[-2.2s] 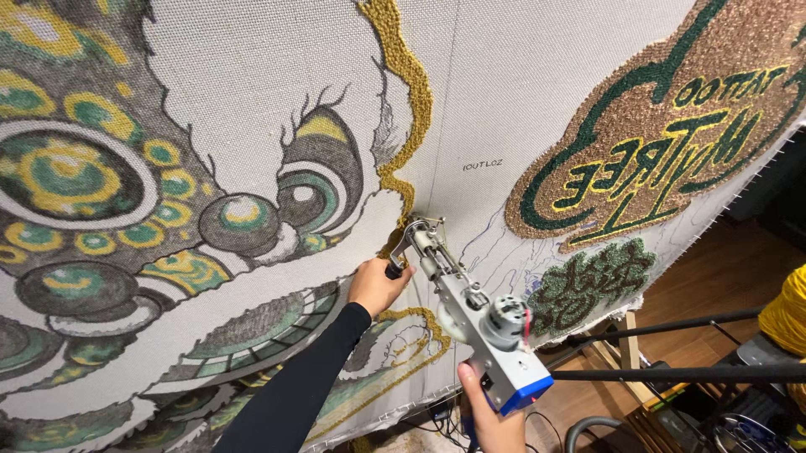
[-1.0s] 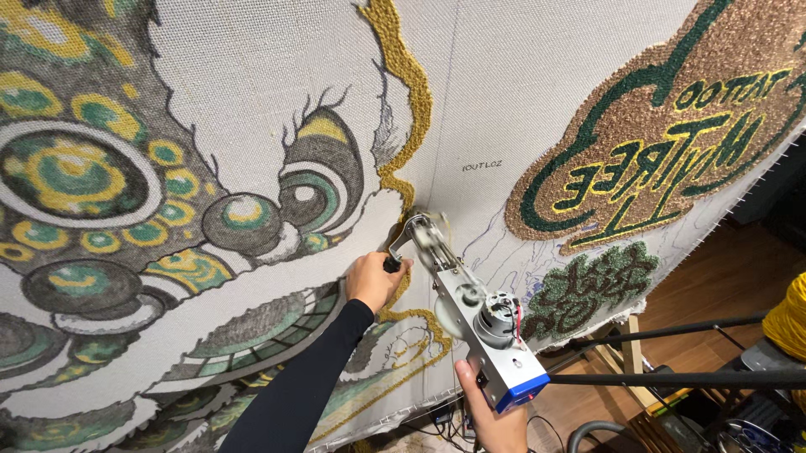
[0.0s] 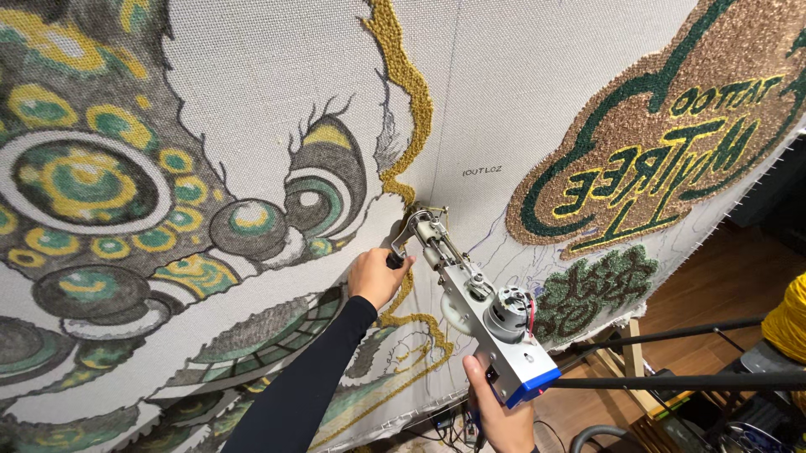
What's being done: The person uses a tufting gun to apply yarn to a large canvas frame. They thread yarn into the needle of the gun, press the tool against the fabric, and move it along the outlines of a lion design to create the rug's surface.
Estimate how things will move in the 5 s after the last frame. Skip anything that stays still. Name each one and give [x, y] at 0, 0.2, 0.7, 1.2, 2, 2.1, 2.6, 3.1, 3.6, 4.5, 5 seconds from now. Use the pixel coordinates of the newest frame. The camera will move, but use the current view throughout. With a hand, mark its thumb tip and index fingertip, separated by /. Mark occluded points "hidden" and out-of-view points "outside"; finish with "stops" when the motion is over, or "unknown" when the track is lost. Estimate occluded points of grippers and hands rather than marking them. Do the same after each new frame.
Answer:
silver and blue tufting gun: [491, 317] [493, 317] [494, 316] [493, 311] [496, 304] [496, 303] [496, 301] [505, 299] [592, 344] [532, 349] [350, 289]
mustard yellow yarn strand: hidden hidden hidden hidden hidden hidden hidden [447, 314] hidden hidden [540, 386]
left hand: [415, 259]/[393, 272] [415, 258]/[395, 269] [415, 257]/[393, 270] [415, 253]/[394, 265] [418, 246]/[396, 259] [418, 245]/[397, 257] [420, 243]/[398, 260] [437, 256]/[425, 258] [483, 284]/[480, 291] [447, 321]/[445, 329] [295, 310]/[297, 295]
right hand: [469, 363]/[472, 375] [471, 363]/[474, 373] [471, 362]/[475, 378] [469, 358]/[473, 372] [475, 356]/[482, 361] [475, 355]/[483, 361] [479, 357]/[490, 349] [493, 359]/[500, 346] [595, 423]/[593, 390] [465, 428]/[465, 392] [640, 452]/[658, 450]

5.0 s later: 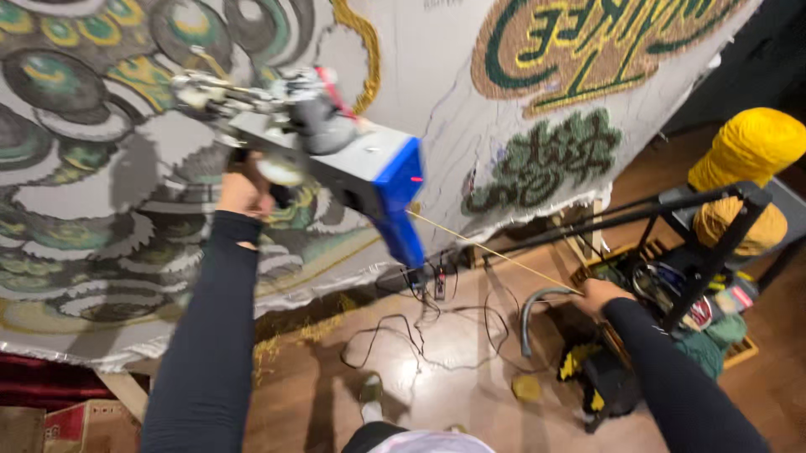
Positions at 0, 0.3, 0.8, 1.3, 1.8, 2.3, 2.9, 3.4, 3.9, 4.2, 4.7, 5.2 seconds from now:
silver and blue tufting gun: [315, 151] [284, 192] [310, 225] [241, 259] [212, 323] [191, 317] [323, 287] [374, 290] [453, 246] [510, 182] [559, 177] [537, 176]
mustard yellow yarn strand: [494, 252] [501, 256] [241, 127] [178, 163] [186, 213] [438, 244] [488, 166] [566, 231] [509, 178] [474, 147] [417, 94] [435, 211]
left hand: [265, 166]/[266, 154] [252, 187]/[249, 169] [270, 189]/[282, 178] [213, 218]/[220, 207] [225, 232]/[231, 235] [242, 207]/[250, 211] [354, 197]/[358, 202] [382, 215]/[384, 217] [395, 208]/[395, 203] [421, 176]/[422, 186] [444, 161]/[447, 161] [447, 154]/[446, 158]
right hand: [569, 297]/[586, 297] [614, 263]/[627, 276] [447, 179]/[430, 196] [345, 290]/[344, 293] [373, 312]/[375, 333] [642, 264]/[650, 289] [793, 96]/[768, 137] [644, 111]/[651, 129] [577, 239]/[562, 211] [591, 293]/[557, 260] [579, 231]/[571, 236] [548, 218]/[548, 224]

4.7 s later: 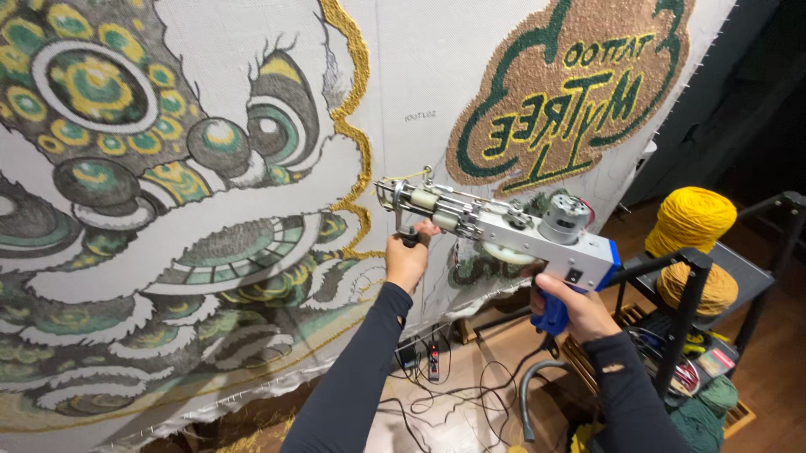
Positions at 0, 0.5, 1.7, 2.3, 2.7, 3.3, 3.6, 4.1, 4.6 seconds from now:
silver and blue tufting gun: [523, 239] [506, 239] [469, 248] [456, 242] [429, 239] [427, 234] stops
mustard yellow yarn strand: [405, 177] [424, 272] [403, 284] [401, 277] [379, 256] hidden hidden hidden hidden
left hand: [429, 229]/[432, 229] [431, 223]/[431, 227] [411, 237]/[408, 237] [401, 229]/[397, 233] [375, 209]/[358, 218] [367, 198]/[353, 205] [367, 198]/[351, 205] [365, 193]/[350, 199] [361, 190]/[344, 195]
right hand: [542, 281]/[537, 286] [518, 272]/[519, 278] [467, 276]/[469, 282] [449, 269]/[454, 271] [417, 270]/[425, 270] [412, 263]/[420, 261] [409, 260]/[419, 259] [408, 257]/[414, 266] [404, 257]/[408, 269]

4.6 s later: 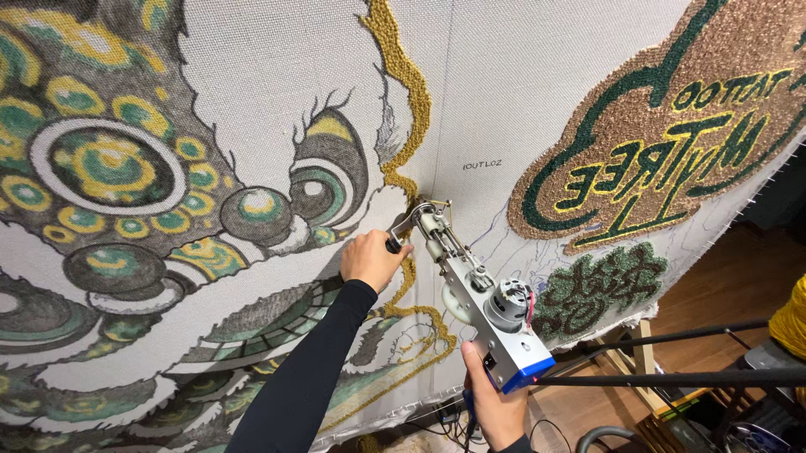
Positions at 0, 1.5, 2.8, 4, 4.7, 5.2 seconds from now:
silver and blue tufting gun: [491, 311] [552, 350] [537, 347] [486, 323] [483, 320] [484, 316]
left hand: [412, 248]/[390, 252] [473, 310]/[471, 316] [460, 308]/[457, 312] [405, 256]/[390, 254] [404, 251]/[384, 247] [403, 247]/[384, 246]
right hand: [468, 349]/[472, 363] [550, 410]/[545, 402] [532, 394]/[528, 392] [468, 363]/[480, 357] [462, 361]/[473, 358] [464, 357]/[474, 353]

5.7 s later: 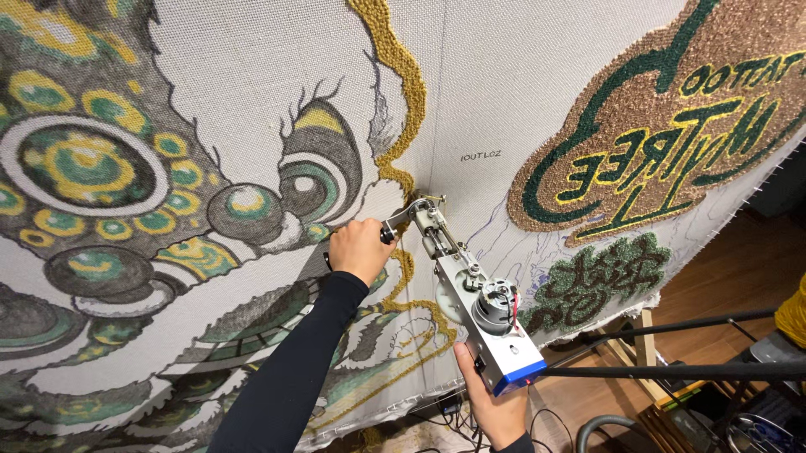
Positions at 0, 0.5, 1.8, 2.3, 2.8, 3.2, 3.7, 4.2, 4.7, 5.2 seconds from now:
silver and blue tufting gun: [481, 308] [482, 305] [490, 293] [490, 290] [534, 298] [602, 322] [584, 339] [569, 329] [563, 321] [550, 313]
mustard yellow yarn strand: hidden hidden hidden hidden [442, 325] [474, 341] [471, 354] [462, 354] [457, 349] [456, 340]
left hand: [394, 238]/[377, 237] [394, 235]/[378, 235] [404, 227]/[383, 232] [404, 225]/[385, 229] [454, 259]/[453, 250] [491, 277]/[495, 283] [481, 300]/[488, 300] [472, 302]/[476, 307] [466, 301]/[470, 303] [466, 291]/[463, 295]
right hand: [460, 353]/[471, 347] [462, 350]/[473, 346] [471, 342]/[483, 338] [475, 345]/[484, 335] [532, 360]/[538, 347] [604, 380]/[595, 373] [587, 393]/[582, 382] [572, 384]/[572, 386] [565, 376]/[564, 375] [546, 365]/[545, 361]

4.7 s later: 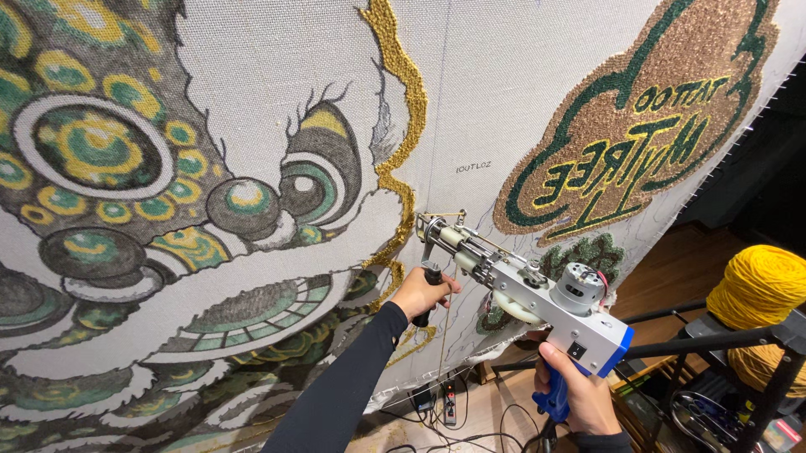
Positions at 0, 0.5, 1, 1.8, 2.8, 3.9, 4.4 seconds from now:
silver and blue tufting gun: [542, 301] [530, 293] [496, 278] [493, 276] [489, 272] [484, 265] [481, 269]
mustard yellow yarn strand: [445, 333] [443, 324] [431, 307] hidden hidden hidden hidden
left hand: [452, 287]/[456, 290] [452, 278]/[449, 282] [434, 253]/[422, 256] [421, 235]/[405, 252] [426, 227]/[421, 241] [422, 220]/[423, 231] [411, 221]/[415, 228]
right hand: [546, 347]/[545, 347] [530, 337]/[528, 335] [489, 326]/[494, 318] [483, 319]/[488, 329] [481, 318]/[491, 307] [486, 312]/[494, 289] [503, 310]/[512, 296]

